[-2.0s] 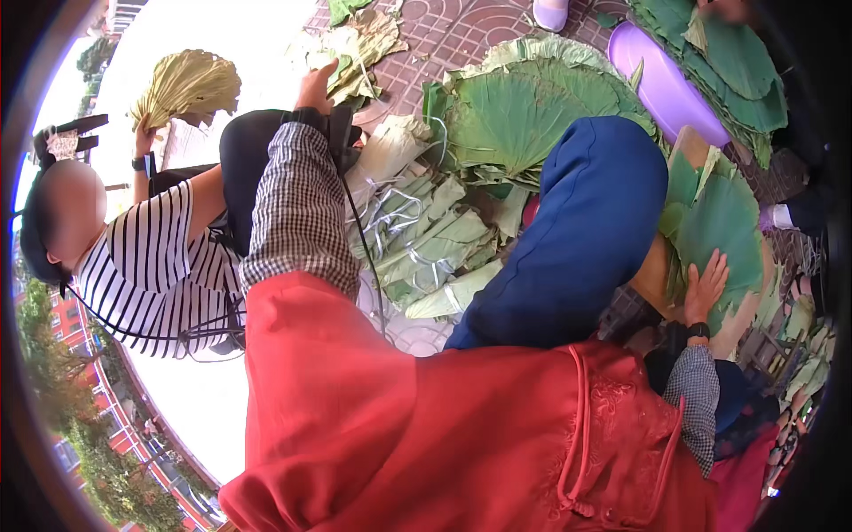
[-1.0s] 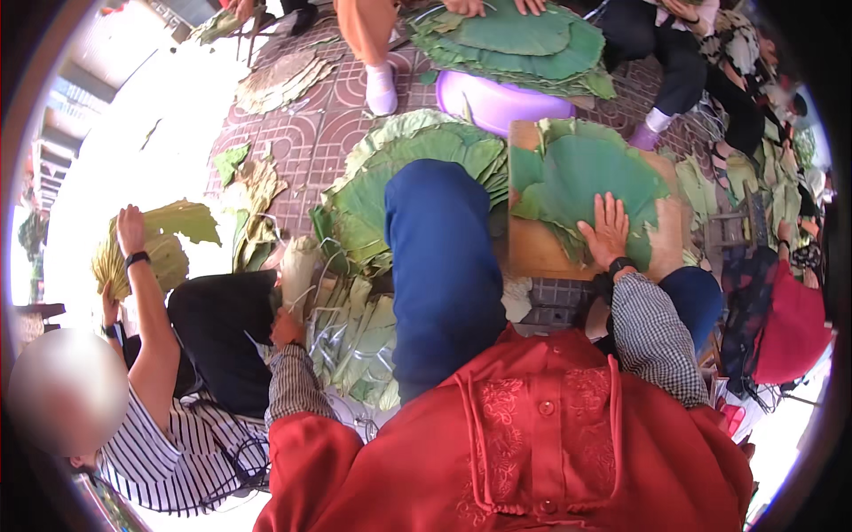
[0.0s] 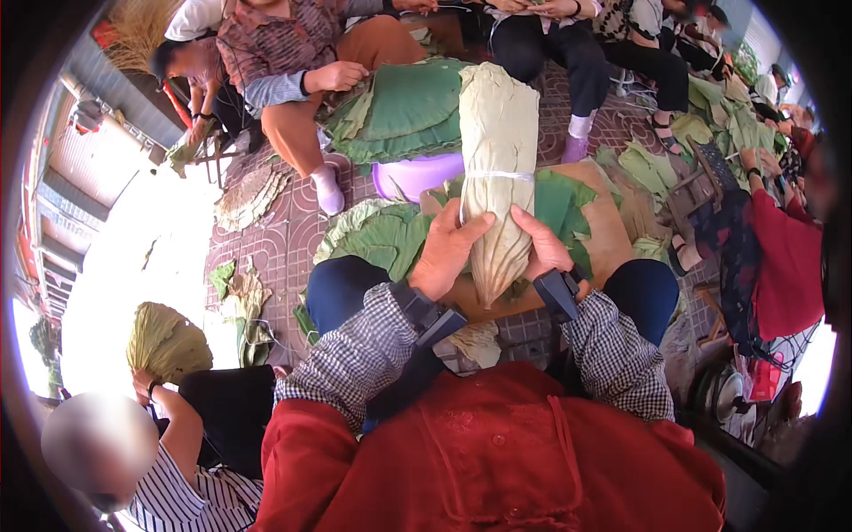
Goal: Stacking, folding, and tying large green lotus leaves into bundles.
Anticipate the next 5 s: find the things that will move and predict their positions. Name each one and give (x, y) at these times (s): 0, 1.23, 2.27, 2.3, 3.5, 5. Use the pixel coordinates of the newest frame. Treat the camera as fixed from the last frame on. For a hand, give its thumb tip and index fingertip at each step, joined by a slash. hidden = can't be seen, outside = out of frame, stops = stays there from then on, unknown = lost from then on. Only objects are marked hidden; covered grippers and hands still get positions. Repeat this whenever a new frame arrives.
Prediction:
pale rolled lotus leaf bundle: (498, 180) (515, 205) (561, 194) (571, 191) (507, 195) (593, 166)
white tying string: (498, 174) (507, 204) (519, 221) (521, 223) (499, 208) hidden
left hand: (489, 213)/(487, 200) (491, 235)/(491, 239) (482, 244)/(483, 257) (482, 260)/(481, 275) (482, 212)/(480, 213) (222, 206)/(220, 194)
right hand: (523, 207)/(492, 202) (531, 222)/(513, 221) (567, 205)/(548, 202) (579, 200)/(559, 196) (525, 232)/(538, 219) (608, 201)/(612, 190)

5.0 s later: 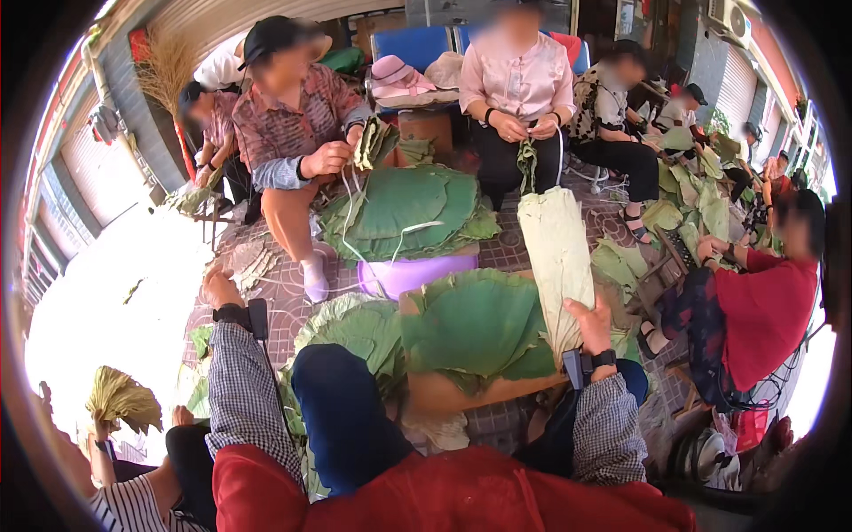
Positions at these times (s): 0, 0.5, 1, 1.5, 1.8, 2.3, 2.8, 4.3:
pale rolled lotus leaf bundle: (558, 270) (528, 282) (512, 293) (494, 294) (465, 288) (467, 296) (477, 315) (480, 315)
left hand: (219, 273)/(218, 261) (190, 252)/(199, 243) (180, 328)/(168, 325) (269, 294)/(272, 286) (480, 320)/(466, 314) (464, 320)/(463, 305) (440, 319)/(448, 317) (447, 332)/(454, 330)
right hand: (569, 302)/(574, 291) (543, 308)/(548, 293) (529, 319)/(532, 305) (510, 320)/(514, 307) (487, 340)/(503, 319) (473, 342)/(503, 307) (510, 331)/(511, 322) (494, 357)/(508, 339)

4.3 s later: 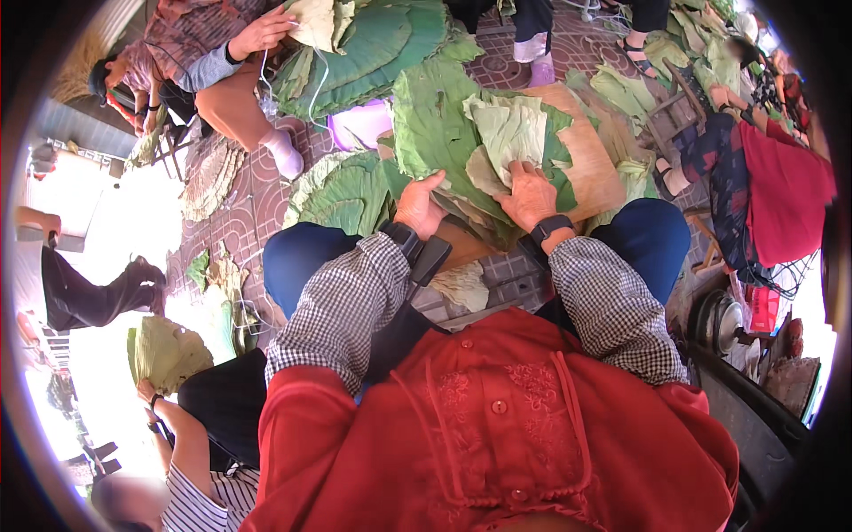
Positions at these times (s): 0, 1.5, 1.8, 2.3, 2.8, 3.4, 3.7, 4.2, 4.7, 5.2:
pale rolled lotus leaf bundle: (477, 144) (498, 142) (496, 137) (485, 152) (488, 150) (486, 158) (489, 159) (471, 155) stops
left hand: (440, 170)/(448, 166) (521, 210)/(527, 163) (521, 210)/(529, 173) (462, 191)/(438, 148) (464, 189)/(437, 152) (471, 162)/(450, 127) (471, 158)/(449, 126) (492, 208)/(462, 162) (504, 191)/(473, 150) (274, 315)/(273, 285)
right hand: (502, 192)/(515, 170) (578, 168)/(584, 160) (526, 163)/(531, 127) (521, 171)/(544, 144) (519, 173)/(543, 144) (517, 151)/(525, 122) (516, 147)/(526, 119) (514, 199)/(519, 155) (525, 185)/(526, 148) unknown

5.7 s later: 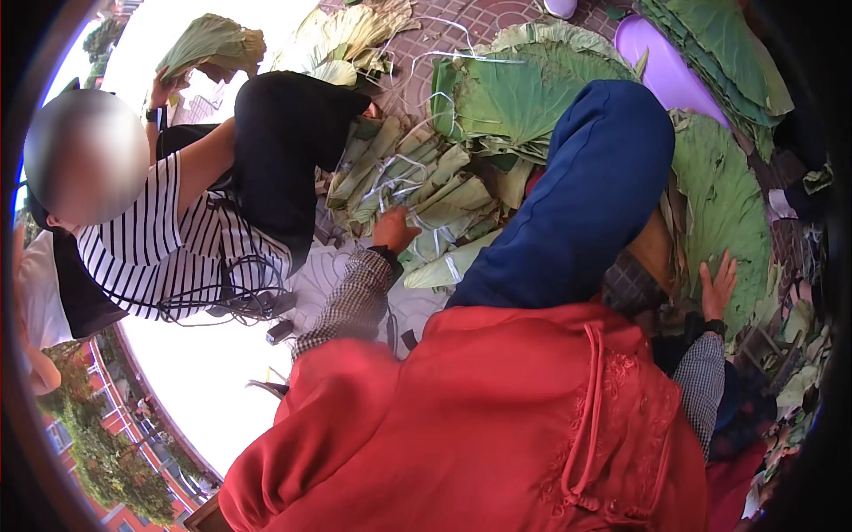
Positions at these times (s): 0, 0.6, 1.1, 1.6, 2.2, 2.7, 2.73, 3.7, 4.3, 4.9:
light green rolled lotus leaf bundle: (423, 189) (433, 175) (609, 58) (801, 264) (786, 237) (771, 215) (772, 217) (759, 236) (722, 62) (767, 204)
white tying string: (397, 180) (430, 126) (487, 46) (753, 221) (755, 227) (757, 226) (759, 228) (729, 221) (746, 156) (737, 189)
left hand: (414, 229)/(404, 210) (401, 198)/(401, 186) (477, 61)/(489, 49) (759, 223)/(761, 203) (736, 208)/(741, 200) (721, 190)/(724, 179) (722, 187)/(724, 177) (707, 219)/(714, 196) (700, 79)/(692, 73) (742, 201)/(748, 177)

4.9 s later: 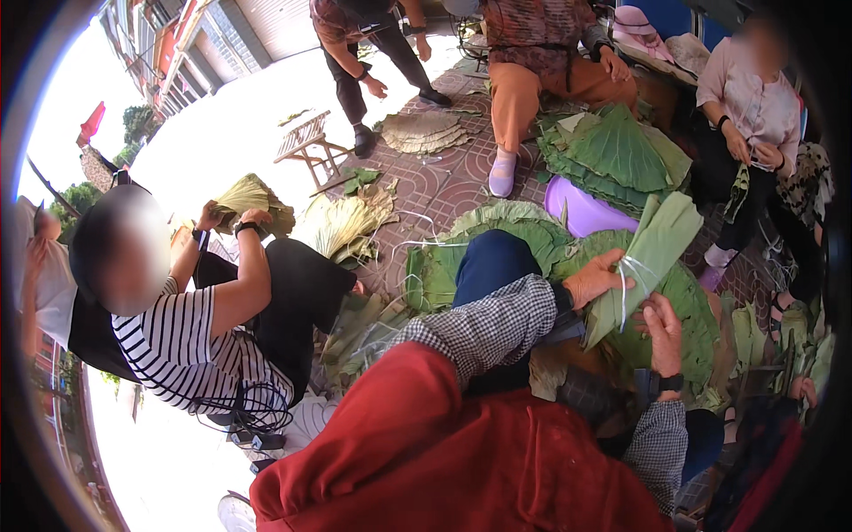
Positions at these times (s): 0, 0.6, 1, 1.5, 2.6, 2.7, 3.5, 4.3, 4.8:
light green rolled lotus leaf bundle: (642, 266) (654, 288) (681, 292) (656, 287) (558, 159) (555, 153) (648, 267) (651, 294) (654, 296)
white tying string: (630, 273) (623, 269) (637, 273) (643, 288) (670, 311) (670, 305) (606, 265) stops
left hand: (631, 279)/(635, 258) (594, 232)/(607, 252) (578, 223)/(583, 232) (627, 319)/(622, 291) (549, 180)/(570, 175) (545, 175)/(566, 168) (631, 296)/(635, 282) (633, 313)/(641, 294) (637, 319)/(650, 299)
right hand: (653, 309)/(651, 294) (653, 308)/(651, 291) (678, 314)/(673, 289) (654, 306)/(651, 294) (713, 322)/(712, 314) (708, 321)/(707, 313) (663, 314)/(662, 306) (657, 328)/(665, 311) (659, 339)/(670, 328)

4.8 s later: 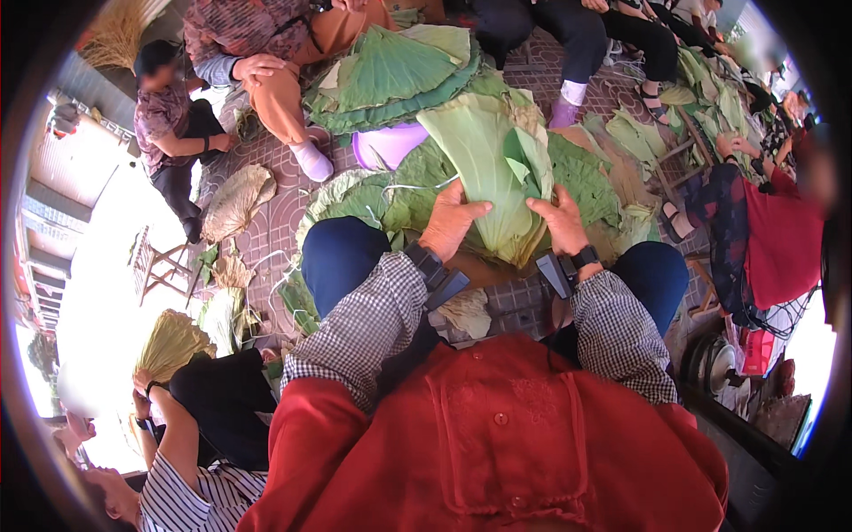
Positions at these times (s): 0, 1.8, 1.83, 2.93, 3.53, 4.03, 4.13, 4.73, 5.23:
light green rolled lotus leaf bundle: (495, 173) (490, 191) (490, 191) (478, 178) (485, 184) (485, 187) (485, 185) (505, 180) (509, 182)
left hand: (489, 207)/(491, 180) (276, 247)/(272, 236) (290, 233)/(288, 221) (483, 188)/(487, 196) (475, 197)/(474, 197) (461, 193)/(465, 188) (464, 189)/(468, 181) (448, 207)/(447, 205) (484, 236)/(475, 256)
right hand: (533, 206)/(540, 187) (531, 197)/(530, 199) (530, 197)/(529, 197) (492, 216)/(512, 185) (513, 212)/(514, 200) (519, 201)/(519, 205) (515, 204)/(515, 208) (561, 204)/(564, 208) (581, 210)/(595, 208)

